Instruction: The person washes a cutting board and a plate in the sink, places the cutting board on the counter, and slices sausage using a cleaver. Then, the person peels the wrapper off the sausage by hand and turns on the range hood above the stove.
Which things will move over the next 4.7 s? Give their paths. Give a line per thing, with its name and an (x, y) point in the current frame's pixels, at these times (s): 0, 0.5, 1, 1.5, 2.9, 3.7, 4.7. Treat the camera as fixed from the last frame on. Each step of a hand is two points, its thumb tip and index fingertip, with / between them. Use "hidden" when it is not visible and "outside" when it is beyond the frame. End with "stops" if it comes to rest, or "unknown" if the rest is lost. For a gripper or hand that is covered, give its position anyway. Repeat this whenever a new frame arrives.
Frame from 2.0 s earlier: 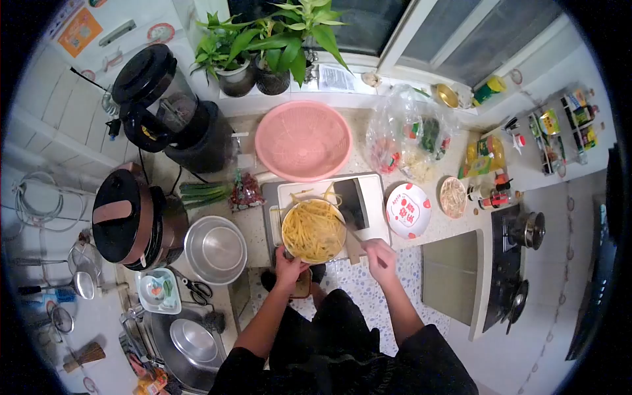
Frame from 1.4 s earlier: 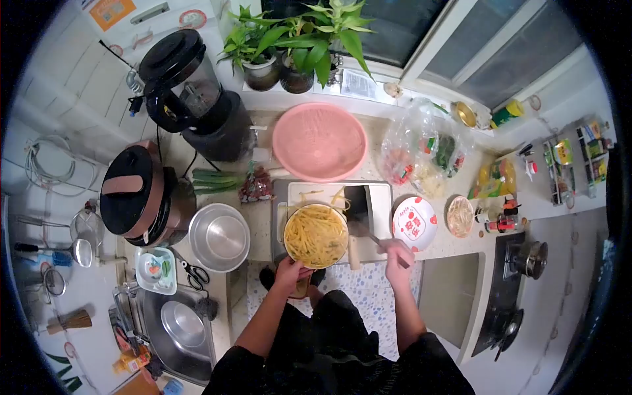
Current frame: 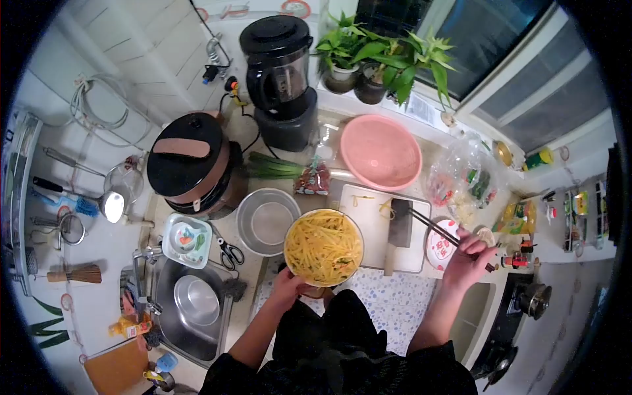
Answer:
bowl of yellow shredded food: (323, 247) (235, 258) (240, 254) (271, 232) (362, 147) stops
pair of dark chopsticks: (446, 236) (296, 246) (300, 237) (378, 216) (441, 328) (441, 312) (235, 346)
pink plastic colander: (380, 152) (380, 152) (380, 152) (382, 155) (463, 270) (426, 253) (189, 337)
empty stainless steel basin: (269, 221) (269, 220) (268, 209) stops
left hand: (305, 273)/(306, 262) (227, 289)/(230, 281) (227, 286)/(230, 275) (248, 262)/(255, 256) (359, 161)/(362, 160) (343, 173)/(354, 172) (199, 363)/(197, 358)
right hand: (496, 249)/(471, 255) (291, 243)/(303, 246) (300, 223)/(303, 228) (396, 183)/(393, 190) (457, 314)/(459, 309) (444, 295)/(442, 294) (230, 352)/(228, 343)

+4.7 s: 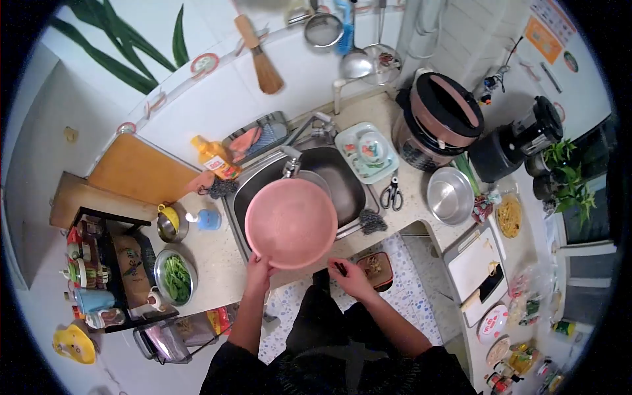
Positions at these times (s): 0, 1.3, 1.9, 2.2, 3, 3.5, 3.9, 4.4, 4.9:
pair of dark chopsticks: (341, 269) (502, 325) (516, 286) (515, 286) (532, 247) (527, 262) (508, 264) (508, 262) (499, 271)
pink plastic colander: (291, 223) (303, 198) stops
left hand: (269, 254)/(267, 247) (451, 291)/(453, 278) (471, 284)/(467, 280) (471, 281)/(469, 277) (466, 265)/(466, 263) (464, 260)/(465, 259) (464, 258)/(465, 257) (462, 260)/(462, 259) (459, 259)/(459, 258)
right hand: (331, 270)/(332, 260) (510, 336)/(499, 334) (518, 284)/(516, 283) (518, 283)/(515, 285) (543, 259)/(536, 256) (532, 264)/(527, 265) (512, 267)/(507, 268) (512, 263)/(507, 267) (511, 280)/(505, 279)

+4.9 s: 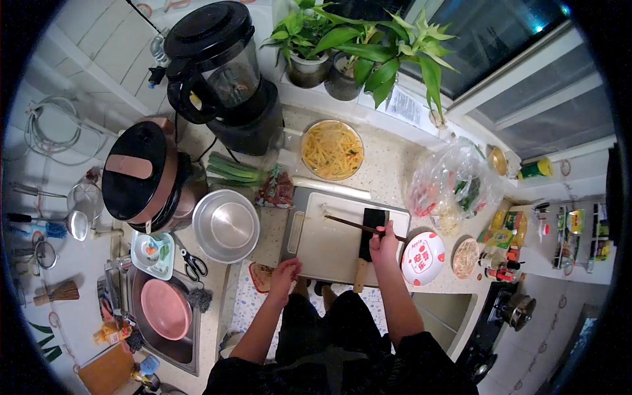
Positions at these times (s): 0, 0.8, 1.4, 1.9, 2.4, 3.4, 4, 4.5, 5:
pair of dark chopsticks: (364, 228) (375, 185) (332, 228) (341, 231) (383, 196) (366, 276) (377, 298) (360, 312) (290, 284)
white and gray cutting board: (346, 237) (339, 234) (340, 236) (340, 236) (337, 236) (344, 249) (344, 280) (278, 351) (208, 375)
cleaver with wooden handle: (370, 241) (370, 241) (370, 241) (370, 241) (370, 241) (371, 245) (375, 262) (345, 263) (240, 246)
left hand: (293, 266)/(297, 260) (287, 262)/(289, 255) (282, 261)/(274, 248) (284, 260)/(277, 247) (285, 256)/(279, 243) (289, 262)/(280, 260) (298, 306)/(304, 297) (253, 383)/(253, 375) outside
right hand: (393, 221)/(381, 228) (395, 180)/(382, 187) (339, 226)/(336, 232) (365, 216)/(357, 228) (415, 197)/(400, 202) (356, 280)/(369, 279) (366, 304)/(377, 297) (351, 313)/(360, 306) (248, 285)/(258, 275)

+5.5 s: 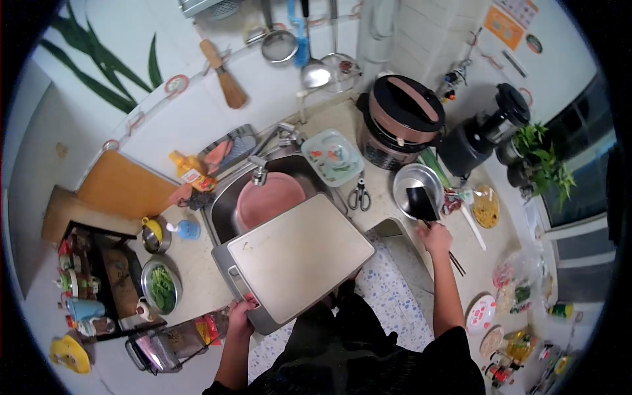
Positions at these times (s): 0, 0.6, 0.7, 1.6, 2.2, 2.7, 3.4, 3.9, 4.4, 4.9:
pair of dark chopsticks: (449, 255) hidden hidden (268, 173) (262, 175) (290, 190) (290, 184) (325, 169) (317, 159) (350, 261)
white and gray cutting board: (294, 262) (251, 238) (248, 238) (249, 216) (244, 212) (245, 220) (237, 230) (227, 240) (213, 251) (252, 263)
chrome swivel faucet: (265, 151) (265, 151) (265, 151) (255, 142) (253, 138) (264, 148) (263, 150) (266, 150) stops
left hand: (251, 305)/(257, 294) (209, 264)/(216, 256) (203, 257)/(212, 250) (208, 211)/(212, 215) (217, 206)/(219, 210) (212, 218)/(215, 220) (203, 233)/(205, 233) (180, 248)/(184, 241) (161, 261)/(170, 253) (184, 284)/(195, 275)
right hand: (421, 229)/(432, 227) (290, 177)/(295, 158) (285, 164)/(292, 146) (248, 153)/(254, 162) (246, 143)/(249, 152) (287, 156)/(285, 167) (313, 163)/(305, 174) (289, 161)/(282, 148) (283, 151)/(282, 147) (339, 259)/(338, 266)

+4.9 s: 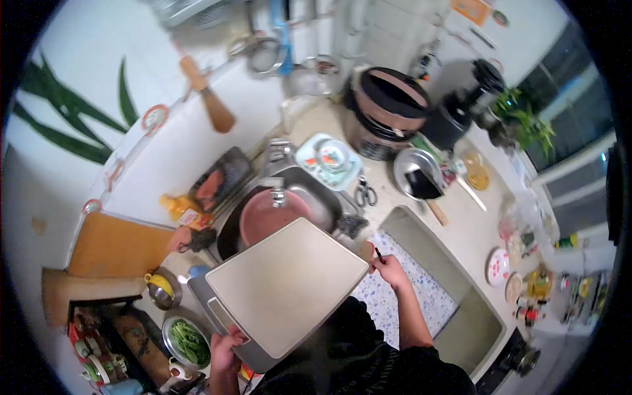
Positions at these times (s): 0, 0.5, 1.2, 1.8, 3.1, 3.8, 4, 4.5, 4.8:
pair of dark chopsticks: (380, 258) (456, 334) (474, 306) (481, 302) (497, 253) (470, 219) stops
white and gray cutting board: (279, 289) (402, 301) (453, 271) (470, 248) (472, 239) stops
white plate with red apple print: (498, 267) (498, 267) (498, 267) (496, 271) (482, 243) (426, 277) (388, 282) (291, 265) (284, 247)
left hand: (236, 340)/(241, 326) (390, 340)/(394, 326) (450, 285)/(453, 280) (476, 235)/(473, 234) (476, 251)/(475, 245) (416, 302)/(413, 291) (377, 311)/(374, 298) (293, 295)/(287, 282) (284, 274)/(281, 263)
right hand: (370, 259)/(370, 265) (465, 317)/(460, 323) (492, 286)/(485, 290) (496, 286)/(492, 287) (504, 248)/(500, 251) (463, 236)/(464, 228) (457, 236)/(459, 227) (340, 233)/(338, 223) (291, 194)/(288, 173)

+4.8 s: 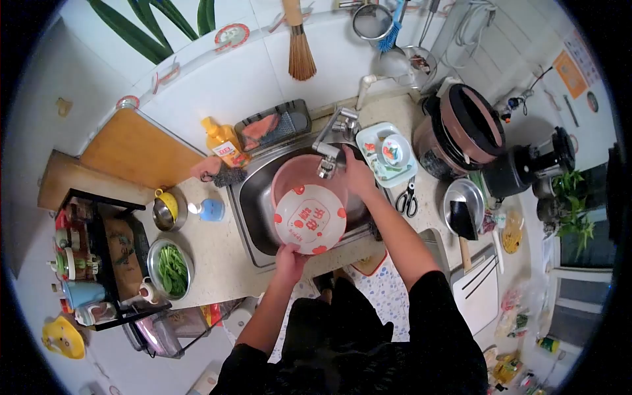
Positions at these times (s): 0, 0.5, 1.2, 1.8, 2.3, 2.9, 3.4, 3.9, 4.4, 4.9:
white plate with red apple print: (310, 219) (321, 200) (326, 201) (325, 205) (317, 195) (310, 193) (313, 194) (302, 201) (297, 205) (311, 230)
left hand: (298, 246)/(299, 233) (303, 215)/(307, 212) (318, 186)/(316, 179) (316, 186)/(319, 182) (305, 201)/(311, 196) (304, 207)/(303, 194) (293, 200)/(296, 194) (285, 208)/(284, 198) (281, 201)/(279, 194) (285, 231)/(295, 229)
right hand: (341, 170)/(347, 148) (329, 145)/(335, 128) (329, 228)/(329, 218) (330, 207)/(334, 202) (305, 218)/(308, 210) (327, 180)/(327, 172) (335, 150)/(331, 137) (336, 157)/(334, 151) (308, 227)/(307, 219) (309, 258)/(311, 254)

